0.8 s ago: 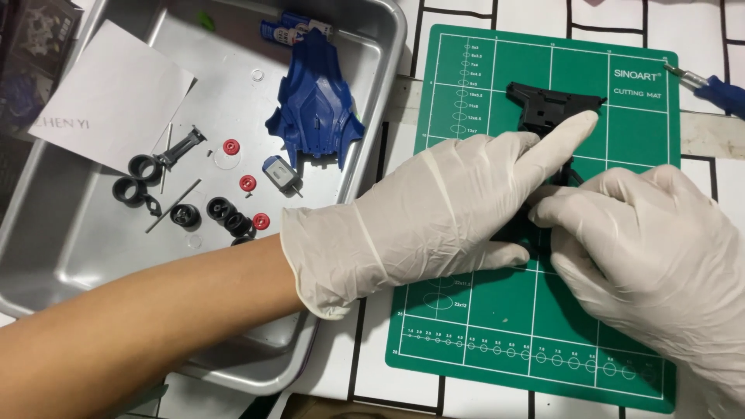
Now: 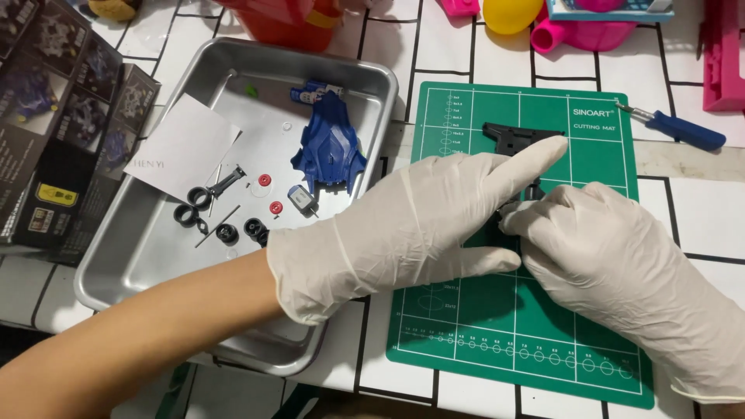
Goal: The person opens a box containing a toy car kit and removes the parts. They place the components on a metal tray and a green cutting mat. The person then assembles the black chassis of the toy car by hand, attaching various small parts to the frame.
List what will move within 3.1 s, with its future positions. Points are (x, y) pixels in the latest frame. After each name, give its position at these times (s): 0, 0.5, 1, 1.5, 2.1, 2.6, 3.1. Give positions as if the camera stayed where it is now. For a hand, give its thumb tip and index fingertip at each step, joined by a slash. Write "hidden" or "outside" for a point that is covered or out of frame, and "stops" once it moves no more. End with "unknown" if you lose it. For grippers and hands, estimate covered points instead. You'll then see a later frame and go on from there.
left hand: (508, 263)/(555, 146) (282, 191)/(293, 153) (256, 230)/(272, 241) (234, 196)/(244, 182) (231, 212)/(230, 219) (215, 203)/(212, 214) (231, 215)/(223, 225)
right hand: (523, 226)/(520, 220) (532, 222)/(513, 225) (532, 216)/(512, 225) (530, 217)/(516, 229) (532, 218)/(517, 229) (531, 219)/(515, 233) (524, 222)/(513, 235)

